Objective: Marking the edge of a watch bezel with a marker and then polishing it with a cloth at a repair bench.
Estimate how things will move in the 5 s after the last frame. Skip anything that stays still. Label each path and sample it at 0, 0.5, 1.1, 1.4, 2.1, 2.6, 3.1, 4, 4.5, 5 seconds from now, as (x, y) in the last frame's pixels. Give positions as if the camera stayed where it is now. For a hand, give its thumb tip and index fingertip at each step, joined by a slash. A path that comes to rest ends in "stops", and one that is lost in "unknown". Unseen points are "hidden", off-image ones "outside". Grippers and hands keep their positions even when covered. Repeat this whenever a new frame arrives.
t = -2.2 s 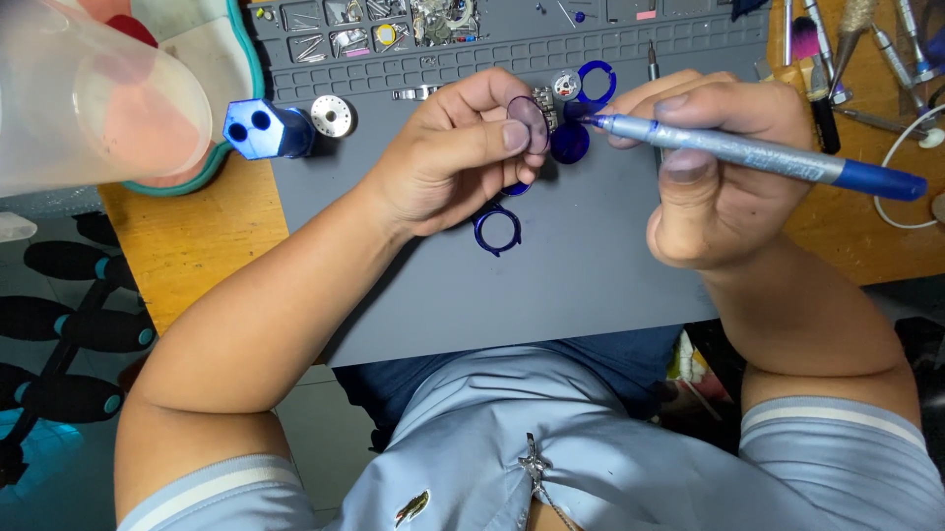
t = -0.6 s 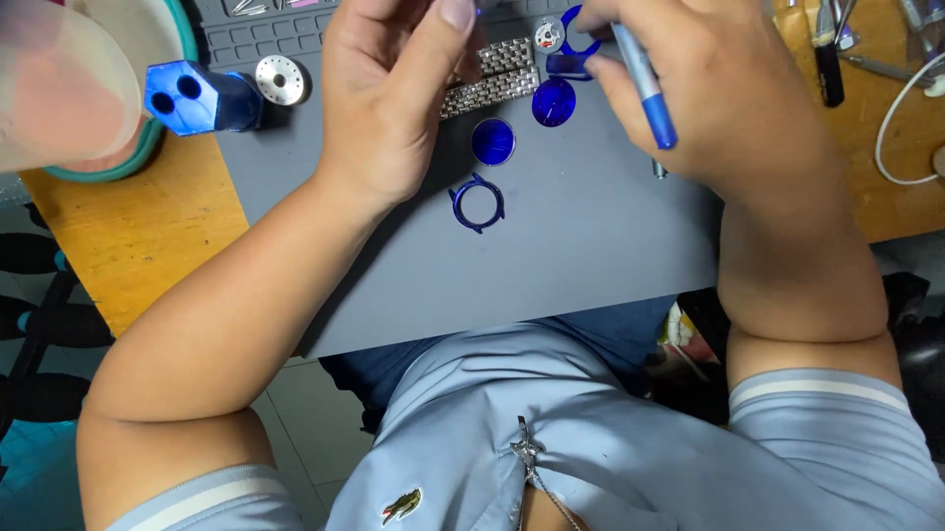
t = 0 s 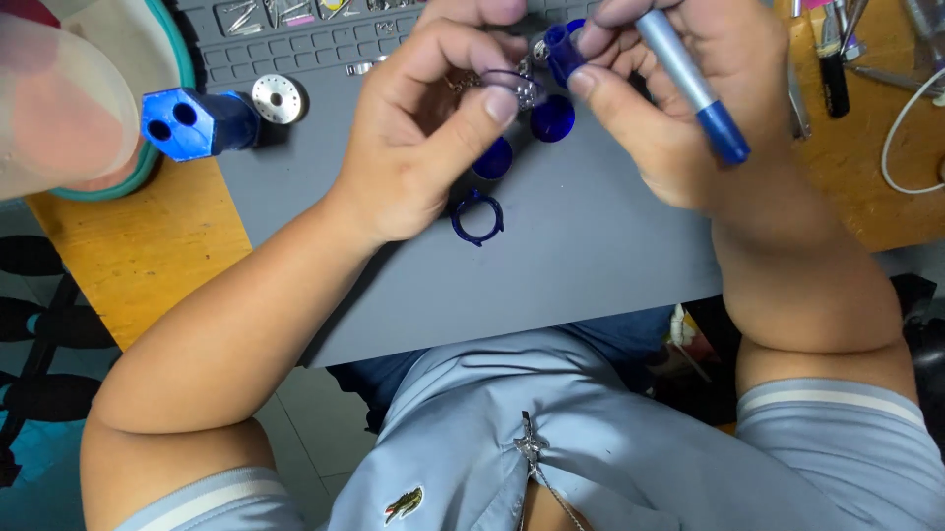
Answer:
blue and silver marker: (676, 68) (708, 45) (656, 24) (684, 48) (673, 132) (674, 100) (640, 161) stops
blue marker cap: (563, 53) (524, 60) (541, 86) (526, 104) (607, 146) (630, 188) hidden hidden (649, 225) (649, 225)
clear round watch crystal: (511, 86) (522, 113) (534, 131) (540, 156) (531, 146) (461, 170) (464, 243) (466, 232) (461, 227) (461, 220)
left hand: (506, 99)/(503, 83) (511, 124)/(518, 107) (525, 135)/(526, 130) (526, 158)/(535, 145) (516, 146)/(523, 134) (471, 181)/(465, 182) (453, 243)/(453, 249) (452, 233)/(449, 235) (447, 251)/(451, 195) (380, 189)/(408, 178)
right hand: (576, 71)/(604, 20) (634, 29)/(643, 0) (620, 51)/(583, 30) (594, 87)/(573, 56) (621, 145)/(623, 132) (642, 174)/(648, 132) (620, 198)/(640, 124) (604, 195)/(631, 170) (630, 190)/(660, 176) (484, 284)/(465, 211)

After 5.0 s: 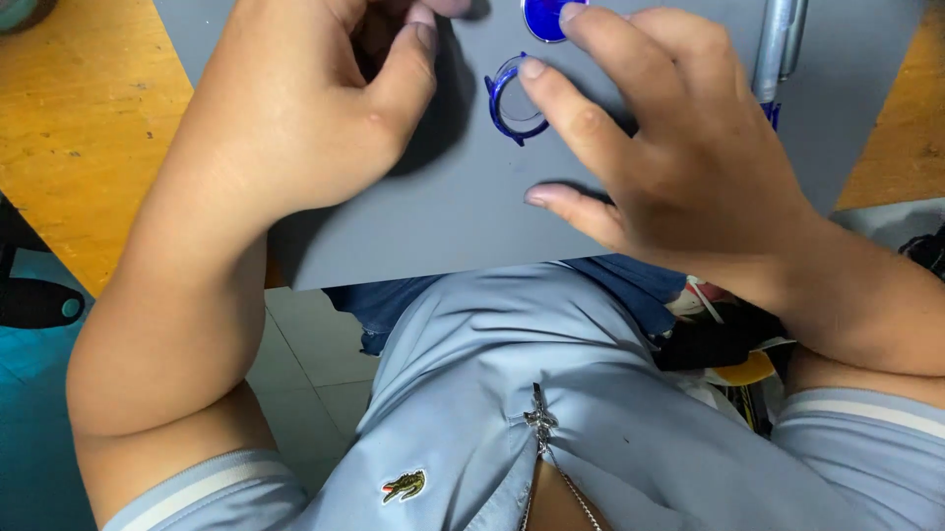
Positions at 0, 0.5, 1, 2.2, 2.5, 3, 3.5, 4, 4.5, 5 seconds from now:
clear round watch crystal: (520, 99) (512, 95) (512, 94) hidden hidden hidden hidden (530, 124) hidden hidden
blue watch case with lugs: (520, 99) (502, 89) (503, 89) (498, 98) (520, 128) (521, 120) (529, 116) (535, 136) stops
blue hexagonal press tool: outside outside outside outside outside outside outside outside (524, 138) (552, 118)
left hand: (415, 22)/(461, 7) (429, 52)/(435, 71) (437, 61)/(438, 68) (463, 121)/(479, 76) (480, 203)/(493, 136) (491, 221)/(523, 159) (490, 209)/(520, 161) unknown
right hand: (534, 196)/(536, 79) (510, 204)/(524, 88) (510, 201)/(520, 86) (502, 238)/(505, 127) (514, 255)/(522, 149) (527, 250)/(538, 154) (567, 212)/(552, 151) (645, 229)/(669, 155) (630, 223)/(644, 172) (635, 209)/(645, 175)

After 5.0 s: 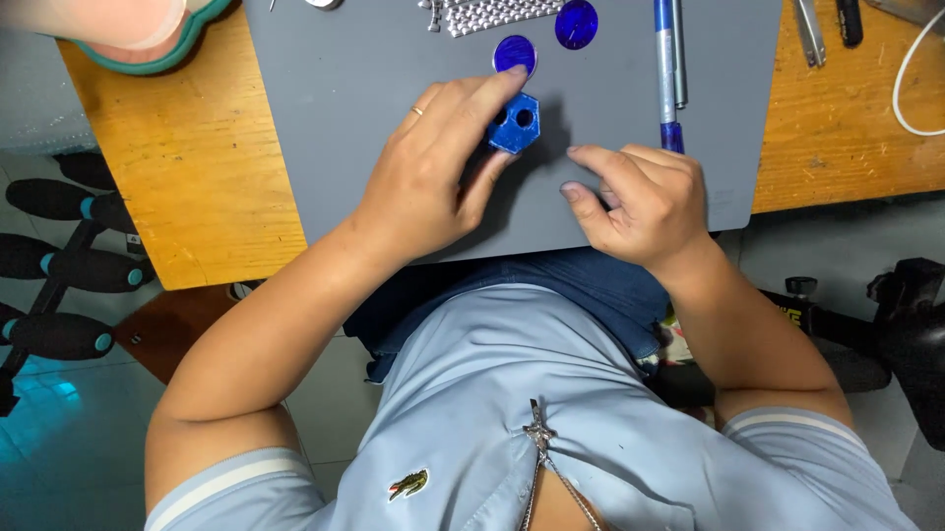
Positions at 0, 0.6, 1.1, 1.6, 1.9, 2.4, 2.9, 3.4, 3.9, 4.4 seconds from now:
blue watch case with lugs: (495, 126) (495, 126) (495, 126) (495, 126) (495, 126) (507, 139) (488, 145) (477, 151) (472, 148) (491, 149)
blue hexagonal press tool: (511, 124) (506, 129) (492, 133) (498, 131) (444, 106) (327, 61) (333, 60) (330, 66) (327, 62) (328, 70)
left hand: (510, 144)/(517, 76) (508, 149)/(499, 80) (495, 151)/(479, 87) (503, 151)/(491, 87) (461, 131)/(409, 55) (350, 86)/(276, 7) (355, 80)/(298, 24) (357, 88)/(291, 8) (356, 89)/(287, 6) (354, 97)/(288, 18)
right hand: (569, 178)/(576, 156) (569, 180)/(575, 155) (571, 183)/(578, 161) (573, 174)/(577, 155) (495, 178)/(528, 109) (505, 153)/(510, 133) (480, 170)/(493, 104) (459, 177)/(472, 124) (453, 176)/(468, 116) (473, 177)/(487, 120)

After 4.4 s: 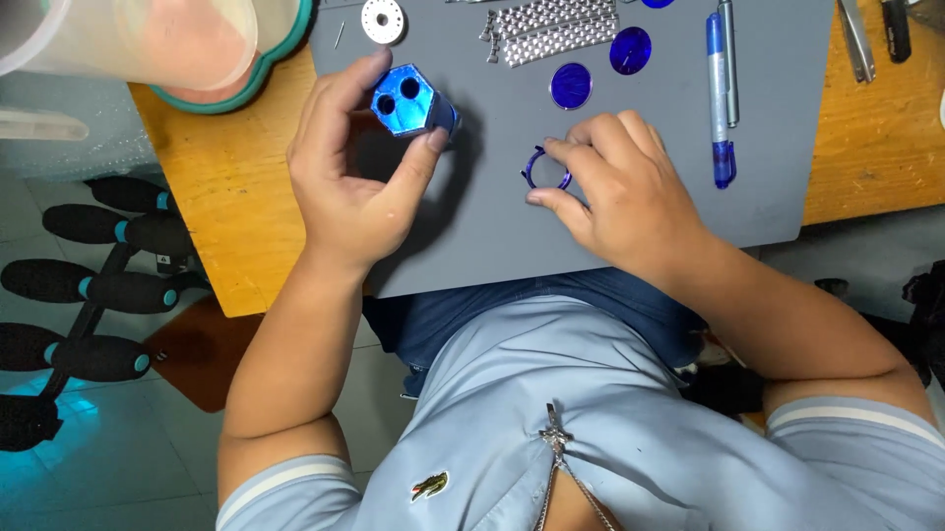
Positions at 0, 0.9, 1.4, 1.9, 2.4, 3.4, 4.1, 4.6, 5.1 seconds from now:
clear round watch crystal: (546, 170) (538, 162) (538, 170) (538, 170) (538, 170) (538, 170) (538, 170) (539, 187) (567, 93)
blue watch case with lugs: (546, 170) (540, 163) (536, 171) (536, 171) (536, 171) (536, 171) (536, 171) (539, 188) (561, 92)
blue hexagonal press tool: (413, 106) (395, 98) (462, 140) (583, 180) (541, 175) (549, 175) (613, 138) hidden hidden
left hand: (435, 131)/(382, 60) (422, 118)/(362, 55) (478, 163)/(446, 100) (504, 211)/(490, 152) (356, 163)/(353, 135) (370, 162)/(370, 135) (394, 169)/(398, 142) (523, 179)/(517, 160) (544, 91)/(560, 75)
right hand: (532, 199)/(548, 144) (516, 182)/(547, 134) (534, 205)/(559, 121) (555, 219)/(588, 133) (513, 196)/(536, 137) (529, 201)/(560, 132) (582, 157)/(633, 88) (827, 10)/(885, 95) (659, 110)/(729, 18)

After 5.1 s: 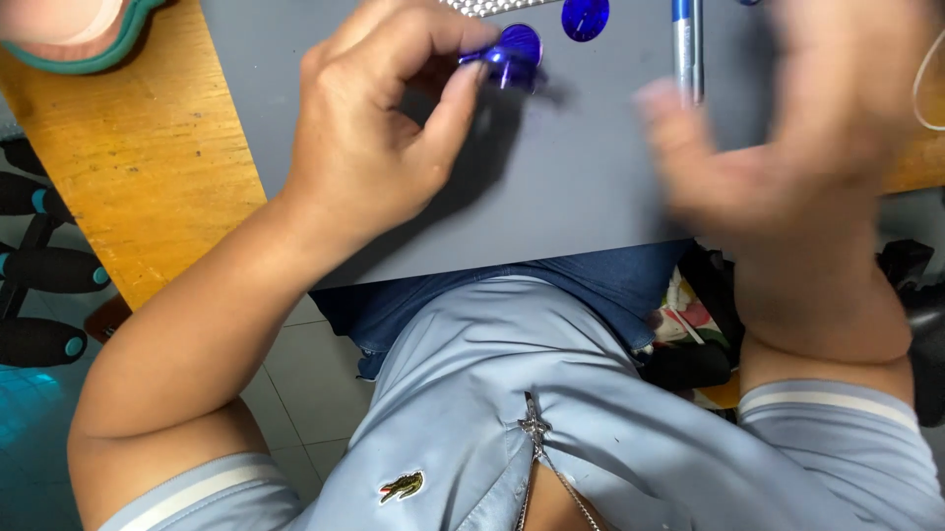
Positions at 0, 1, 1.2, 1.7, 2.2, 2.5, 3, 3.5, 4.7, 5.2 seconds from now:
clear round watch crystal: (505, 68) (514, 28) (514, 17) (512, 37) (511, 55) (496, 29) (496, 41) (511, 61) (509, 27) (513, 37)
blue watch case with lugs: (502, 65) (518, 39) (517, 26) (532, 58) (514, 59) (499, 33) (502, 43) (515, 60) (507, 29) (491, 21)
left hand: (474, 66)/(490, 48) (482, 31)/outside (482, 10)/outside (495, 27)/(505, 8) (483, 38)/(489, 24) (467, 9)/outside (455, 33)/(464, 25) (477, 49)/(490, 40) (484, 45)/(484, 9) (479, 41)/(481, 26)
right hand: (608, 97)/outside (559, 2)/outside (564, 5)/outside (541, 28)/outside (539, 33)/outside (546, 356)/(527, 339) (485, 286)/(510, 266) (477, 281)/(492, 259) (510, 320)/(521, 302) (526, 17)/outside

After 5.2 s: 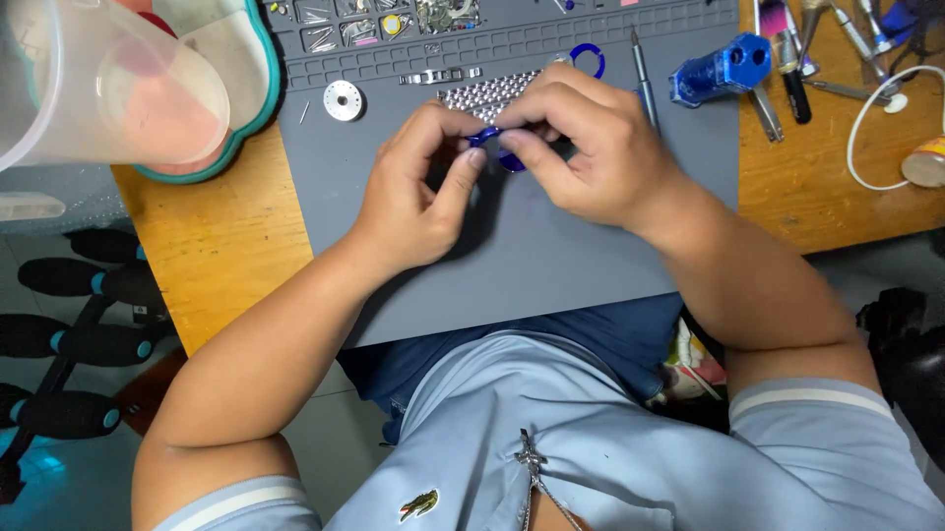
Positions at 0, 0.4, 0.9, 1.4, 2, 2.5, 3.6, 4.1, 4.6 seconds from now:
clear round watch crystal: (500, 144) (501, 148) (501, 152) hidden hidden hidden (471, 133) (478, 135) (488, 183)
blue watch case with lugs: (486, 136) (503, 164) (501, 147) (499, 155) (494, 161) (488, 183) (471, 132) (478, 135) (489, 178)
left hand: (477, 153)/(478, 143) (485, 167)/(495, 163) (485, 162)/(481, 136) (473, 163)/(486, 151) (480, 173)/(481, 157) (473, 190)/(463, 189) (474, 149)/(447, 155) (479, 153)/(488, 128) (485, 199)/(492, 163)
right hand: (507, 137)/(504, 122) (508, 159)/(519, 149) (520, 155)/(528, 134) (511, 152)/(515, 143) (500, 161)/(500, 154) (502, 180)/(506, 182) (673, 70)/(685, 69) unknown

